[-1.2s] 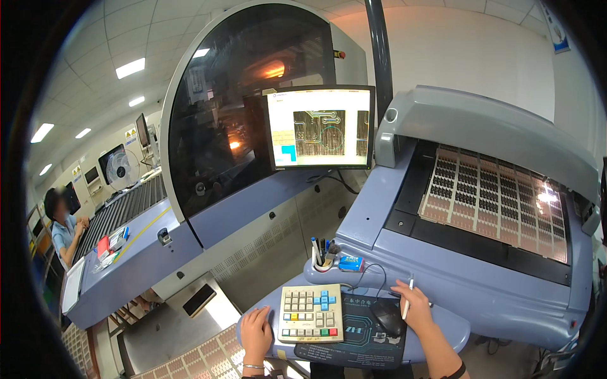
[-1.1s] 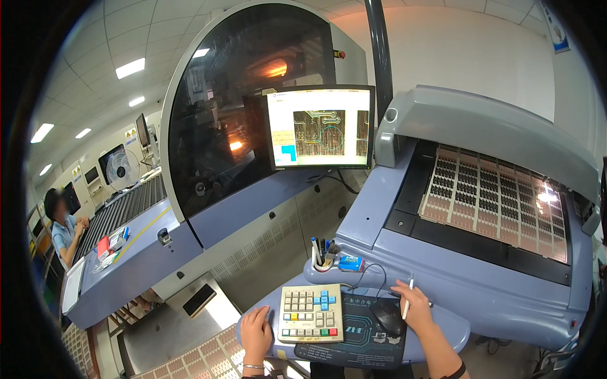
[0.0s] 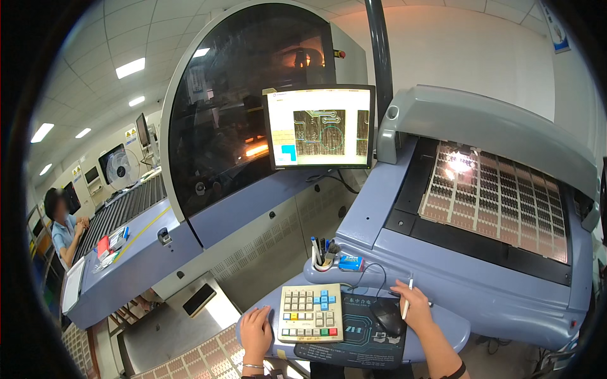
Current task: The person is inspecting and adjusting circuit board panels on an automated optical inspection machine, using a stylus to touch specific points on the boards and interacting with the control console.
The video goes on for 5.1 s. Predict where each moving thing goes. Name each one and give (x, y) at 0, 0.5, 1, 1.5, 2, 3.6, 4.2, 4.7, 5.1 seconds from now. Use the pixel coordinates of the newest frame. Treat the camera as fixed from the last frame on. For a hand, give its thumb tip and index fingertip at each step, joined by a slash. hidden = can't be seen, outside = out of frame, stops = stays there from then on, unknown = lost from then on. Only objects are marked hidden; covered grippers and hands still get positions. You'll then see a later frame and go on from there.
white pen-shaped stylus tool: (407, 301) (406, 301) (412, 304) (387, 353) (456, 281) (469, 159) (473, 158) stops
right hand: (401, 299)/(394, 289) (401, 299)/(394, 289) (399, 296)/(393, 286) (369, 359)/(363, 356) (435, 287)/(434, 284) (466, 158)/(465, 158) (468, 160)/(468, 160) stops

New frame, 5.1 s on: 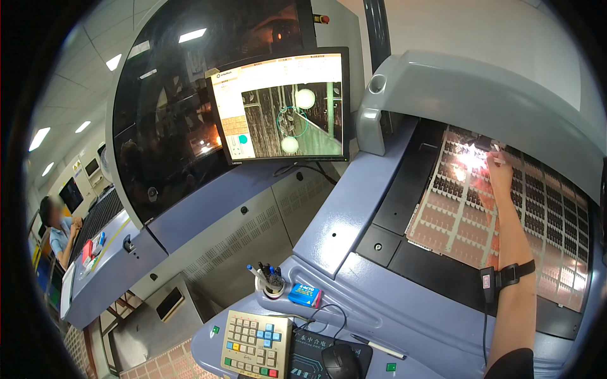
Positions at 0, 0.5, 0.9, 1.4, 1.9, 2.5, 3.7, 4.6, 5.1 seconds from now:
white pen-shaped stylus tool: (493, 153) (493, 153) (493, 154) (495, 165) (506, 285) (435, 366) (393, 370) outside (482, 301)
left hand: outside outside outside outside (207, 342)/(209, 338) (223, 336)/(223, 326) unknown
right hand: (488, 155)/(488, 154) (488, 155)/(488, 154) (488, 155)/(488, 154) (492, 165)/(490, 166) (501, 280)/(491, 271) (430, 360)/(425, 349) (384, 367)/(381, 362) outside (468, 299)/(473, 290)

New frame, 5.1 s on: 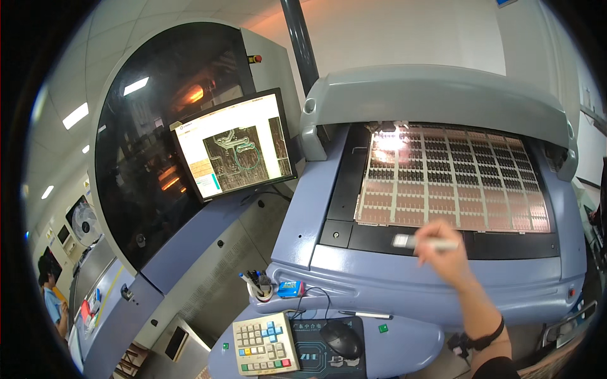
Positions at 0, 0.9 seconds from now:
white pen-shaped stylus tool: (429, 244) (407, 132)
right hand: (416, 246)/(417, 238) (403, 133)/(404, 134)

